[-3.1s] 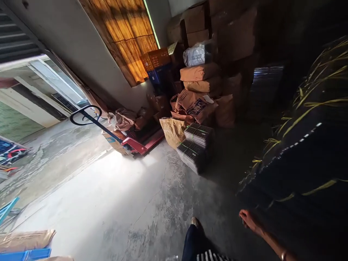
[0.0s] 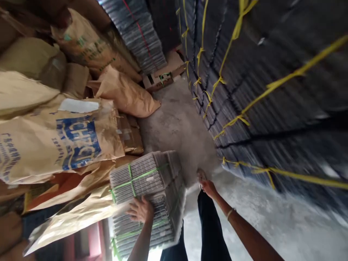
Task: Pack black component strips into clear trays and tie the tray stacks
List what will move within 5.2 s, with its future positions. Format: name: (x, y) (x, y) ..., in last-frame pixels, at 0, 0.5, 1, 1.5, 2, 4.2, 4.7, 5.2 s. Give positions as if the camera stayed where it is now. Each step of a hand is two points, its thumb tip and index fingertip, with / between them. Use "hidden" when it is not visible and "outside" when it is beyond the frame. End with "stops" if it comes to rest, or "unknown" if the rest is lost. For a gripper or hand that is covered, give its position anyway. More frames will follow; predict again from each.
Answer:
green-tied stack of clear trays: (146, 226) (151, 199) (147, 200) (144, 202) (141, 218) (154, 247) (154, 247) (161, 222)
green-tied stack of clear trays: (142, 176) (145, 178) (145, 177) (143, 174) (141, 178) (149, 157) stops

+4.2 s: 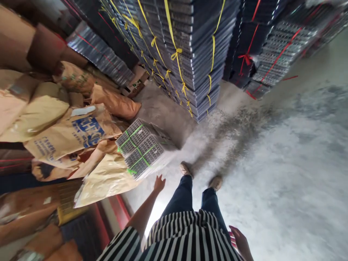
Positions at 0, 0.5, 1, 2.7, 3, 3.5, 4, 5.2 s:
green-tied stack of clear trays: (147, 157) (147, 157) (152, 153) hidden hidden hidden hidden (157, 156)
left hand: (163, 179)/(160, 175) (157, 168)/(154, 165) (152, 148)/(148, 143) unknown
right hand: (227, 224)/(224, 225) (233, 208)/(229, 208) (181, 162)/(180, 163) unknown

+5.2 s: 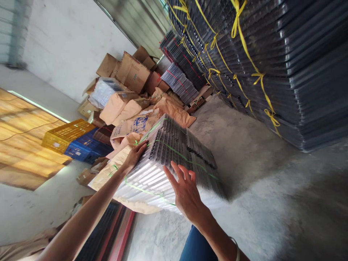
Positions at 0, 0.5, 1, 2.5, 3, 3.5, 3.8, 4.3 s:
green-tied stack of clear trays: (160, 173) (159, 169) (157, 166) hidden hidden (163, 172) (163, 172) hidden
right hand: (180, 185)/(165, 167) (162, 203)/(154, 183) (178, 204)/(171, 188) (201, 148)/(201, 149) (203, 147)/(198, 140) (197, 145)/(196, 145) (195, 145)/(196, 145) (196, 146)/(190, 139)

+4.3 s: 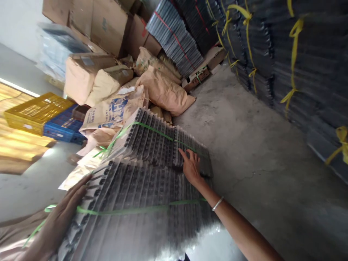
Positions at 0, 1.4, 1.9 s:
right hand: (188, 162)/(180, 150) (90, 138)/(99, 140) (104, 144)/(108, 141)

